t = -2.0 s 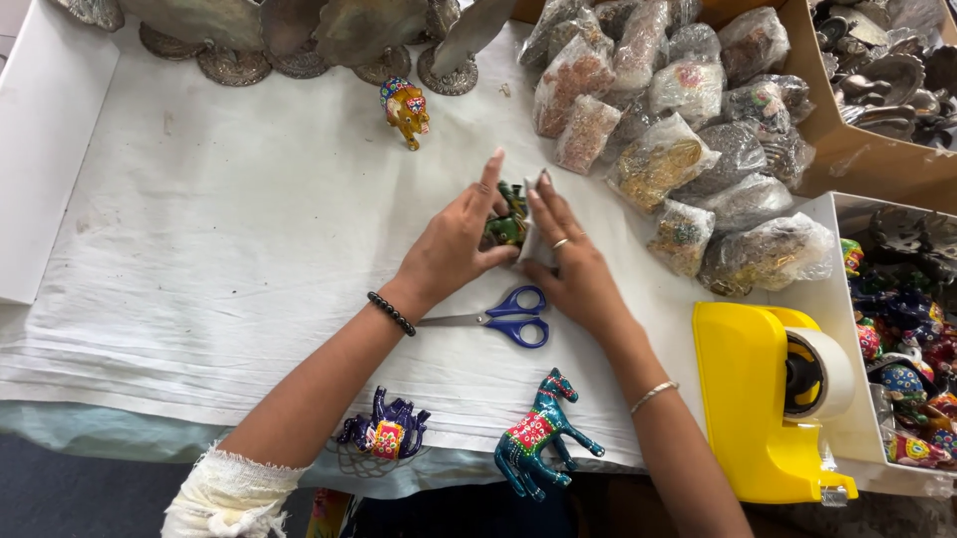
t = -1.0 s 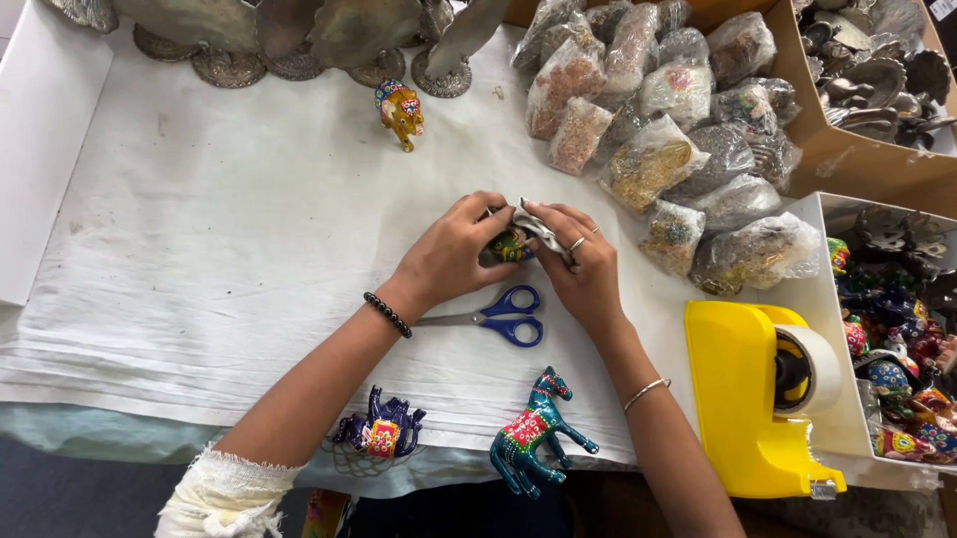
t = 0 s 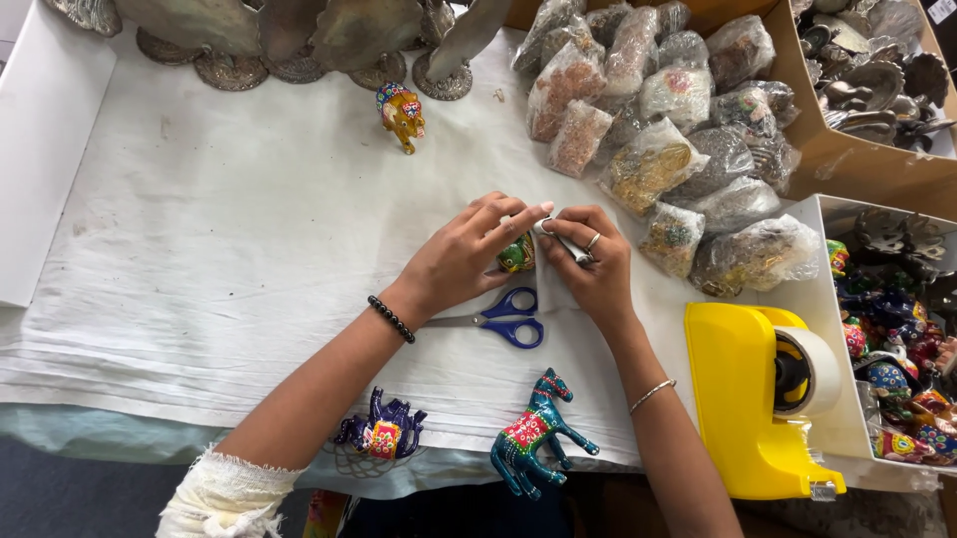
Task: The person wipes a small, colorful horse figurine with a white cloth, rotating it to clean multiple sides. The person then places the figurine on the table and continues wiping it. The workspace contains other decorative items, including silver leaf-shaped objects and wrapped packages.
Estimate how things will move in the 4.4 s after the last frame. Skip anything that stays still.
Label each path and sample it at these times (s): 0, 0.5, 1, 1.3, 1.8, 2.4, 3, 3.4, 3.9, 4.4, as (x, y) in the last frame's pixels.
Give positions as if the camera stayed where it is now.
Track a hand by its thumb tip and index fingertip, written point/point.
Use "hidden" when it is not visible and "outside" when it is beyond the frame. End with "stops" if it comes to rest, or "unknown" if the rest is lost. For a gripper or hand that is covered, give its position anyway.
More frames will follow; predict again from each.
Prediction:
green painted animal figurine: (516, 251) (516, 252) (518, 251) (521, 251) (520, 248) (514, 240) (494, 231) (515, 235) (546, 240) (546, 253)
white wiping cloth: (555, 266) (558, 265) (558, 267) (559, 268) (558, 268) (560, 265) (522, 223) (548, 248) (586, 249) (584, 249)
left hand: (511, 278)/(547, 205) (513, 277)/(554, 215) (511, 274)/(551, 223) (517, 272)/(557, 233) (511, 274)/(545, 218) (529, 274)/(514, 210) (520, 241)/(502, 200) (510, 233)/(523, 197) (517, 273)/(553, 225) (516, 275)/(530, 221)
right hand: (543, 244)/(548, 224) (556, 245)/(556, 220) (545, 246)/(547, 227) (553, 248)/(548, 229) (556, 247)/(549, 233) (563, 247)/(551, 237) (526, 264)/(520, 229) (517, 269)/(530, 200) (572, 225)/(551, 222) (573, 214)/(555, 229)

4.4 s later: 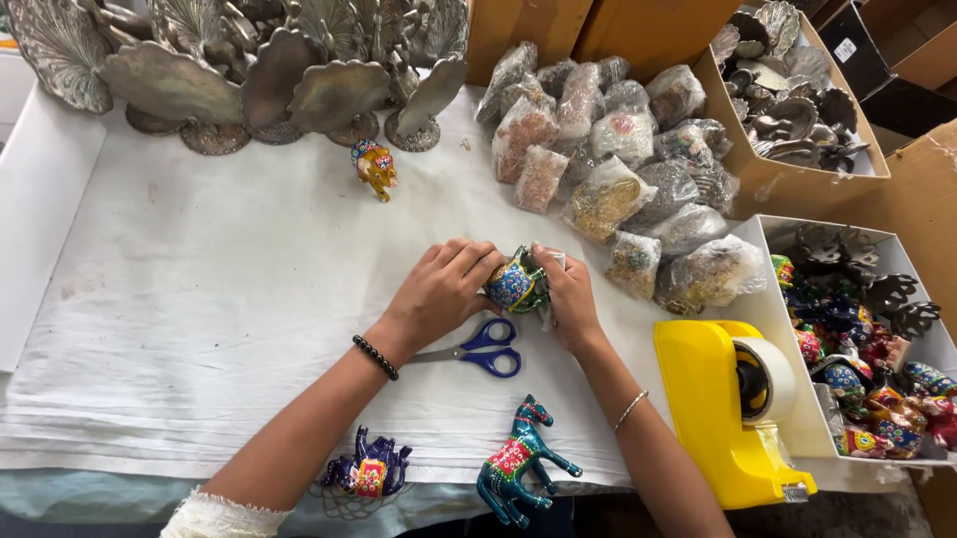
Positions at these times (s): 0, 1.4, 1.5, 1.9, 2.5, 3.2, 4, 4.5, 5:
green painted animal figurine: (517, 284) (490, 298) (486, 290) (470, 269) (483, 275) (493, 272) (482, 267) stops
white wiping cloth: (553, 278) (511, 289) (510, 287) (498, 275) (505, 261) (512, 265) (520, 259) (519, 265) (511, 268)
left hand: (491, 307)/(500, 256) (501, 320)/(470, 283) (497, 304)/(471, 274) (484, 293)/(476, 232) (482, 299)/(501, 234) (476, 292)/(496, 261) (473, 278)/(506, 253) (482, 298)/(491, 229) (490, 287)/(481, 229)
right hand: (540, 246)/(525, 261) (476, 331)/(485, 274) (482, 321)/(487, 266) (476, 305)/(476, 248) (488, 299)/(497, 236) (483, 300)/(496, 251) (489, 295)/(494, 253) (510, 271)/(532, 211) (487, 292)/(494, 240)

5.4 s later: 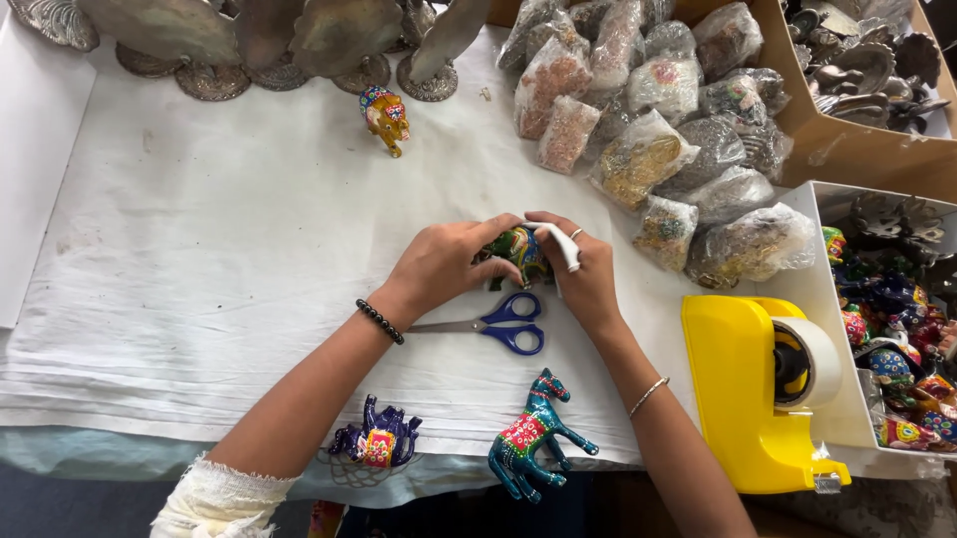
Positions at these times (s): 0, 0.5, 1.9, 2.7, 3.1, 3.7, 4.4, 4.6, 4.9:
green painted animal figurine: (516, 251) (516, 240) (522, 253) (527, 257) (487, 239) (531, 247) (529, 260) (506, 249) (474, 259)
white wiping cloth: (558, 241) (548, 241) (564, 233) (572, 236) (515, 268) (570, 224) (564, 221) (588, 218) (498, 266)
left hand: (519, 279)/(519, 219) (501, 227)/(497, 221) (524, 301)/(529, 206) (528, 297)/(517, 217) (502, 264)/(488, 240) (503, 253)/(487, 268) (523, 289)/(508, 241) (508, 232)/(473, 241) (487, 212)/(478, 241)
right hand: (543, 227)/(533, 221) (512, 267)/(520, 224) (553, 227)/(531, 227) (560, 228)/(546, 240) (504, 287)/(522, 219) (543, 240)/(534, 222) (574, 211)/(534, 225) (611, 214)/(576, 195) (510, 285)/(482, 234)

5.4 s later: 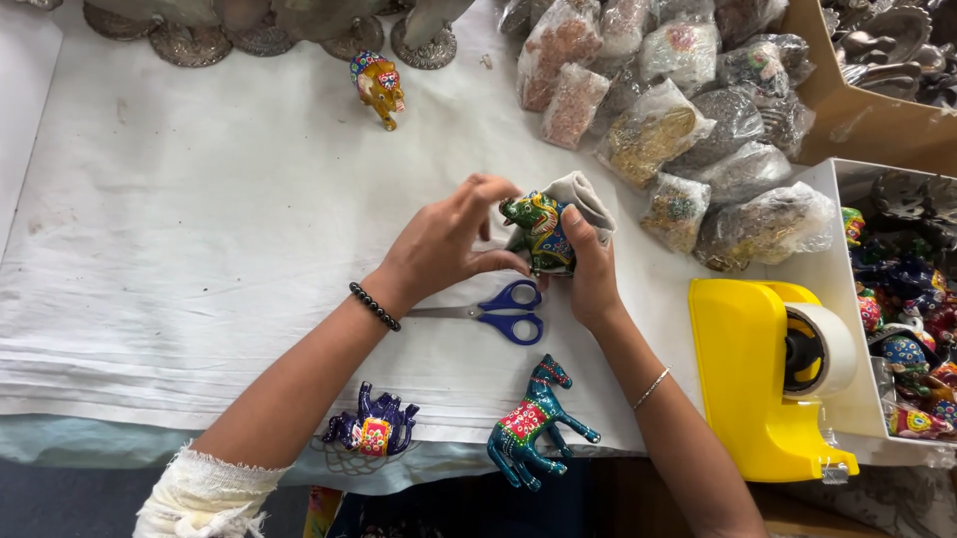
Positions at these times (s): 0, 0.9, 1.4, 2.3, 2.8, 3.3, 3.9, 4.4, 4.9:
green painted animal figurine: (541, 229) (496, 229) (540, 200) (503, 220) (488, 235) (501, 230) (510, 220) (513, 233) (513, 234)
white wiping cloth: (580, 205) (562, 212) (554, 248) (601, 206) (513, 239) (531, 243) (549, 239) (525, 209) (538, 266)
left hand: (525, 271)/(510, 190) (470, 179)/(464, 226) (531, 248)/(507, 177) (484, 175)/(471, 229) (497, 189)/(480, 235) (501, 194)/(494, 235) (494, 198)/(516, 192) (507, 217)/(514, 208) (506, 216)/(506, 184)
right hand: (571, 214)/(553, 200) (587, 200)/(557, 178) (571, 208)/(534, 204) (650, 190)/(625, 178) (542, 258)/(506, 203) (503, 242)/(516, 190) (517, 230)/(527, 174) (539, 223)/(531, 182) (517, 249)/(522, 202)

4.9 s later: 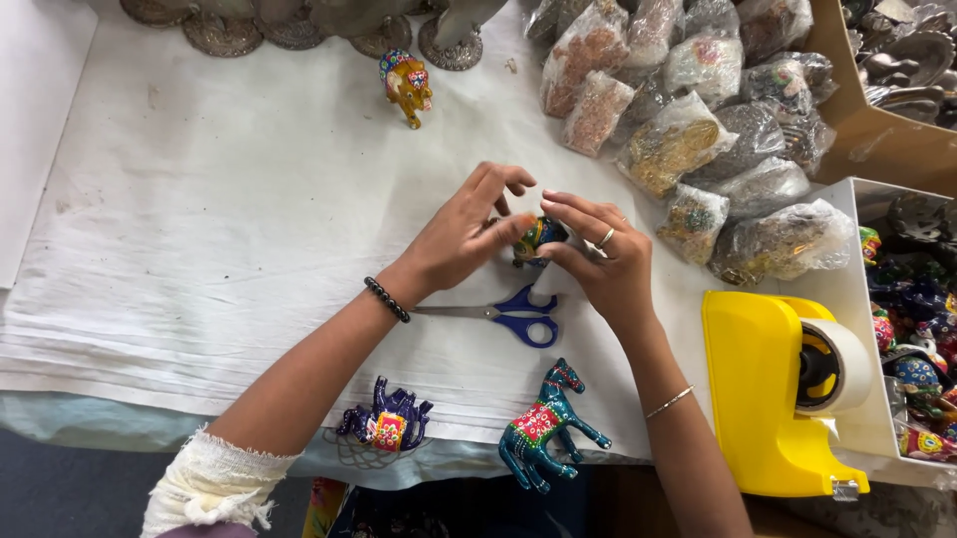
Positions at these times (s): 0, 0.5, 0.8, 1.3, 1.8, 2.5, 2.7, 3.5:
green painted animal figurine: (535, 236) (544, 228) (540, 229) (530, 233) (523, 238) (515, 222) stops
white wiping cloth: (559, 269) (565, 227) (576, 239) (567, 261) (563, 255) (547, 241) (546, 233) (549, 229)
left hand: (531, 218)/(530, 186) (532, 306)/(586, 287) (537, 283)/(559, 280) (527, 295)/(540, 282) (525, 291)/(531, 285) (520, 272)/(513, 269) (509, 263)/(517, 258) (525, 214)/(522, 144)
right hand: (538, 251)/(545, 205) (572, 224)/(561, 187) (568, 219)/(561, 184) (566, 214)/(579, 169) (545, 212)/(549, 171) (516, 282)/(524, 197) (521, 269)/(525, 193) (525, 249)/(522, 189)

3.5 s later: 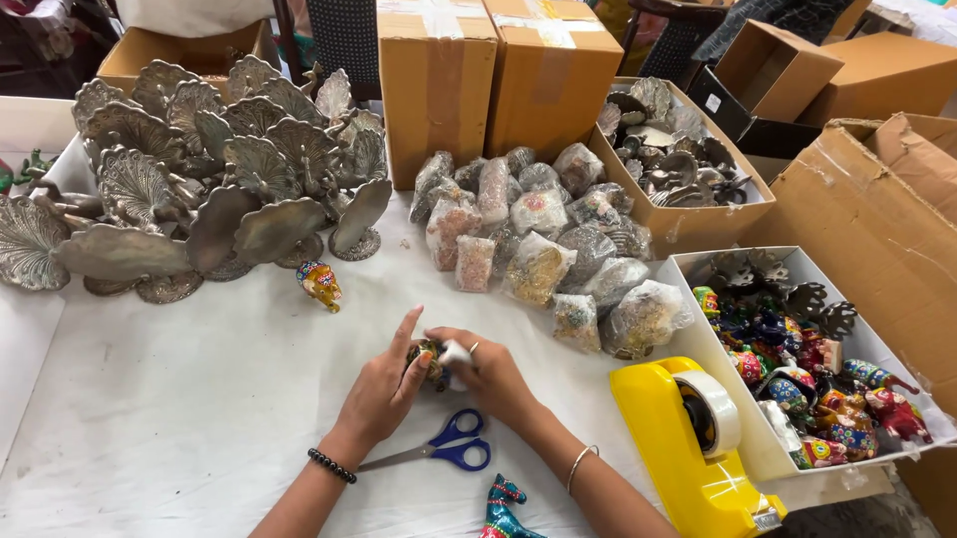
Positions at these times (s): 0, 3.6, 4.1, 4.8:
white wiping cloth: (456, 360) (445, 340) (447, 334) (450, 325)
left hand: (427, 355)/(414, 304) (424, 368)/(447, 319) (430, 358)/(428, 314) (440, 367)/(430, 319)

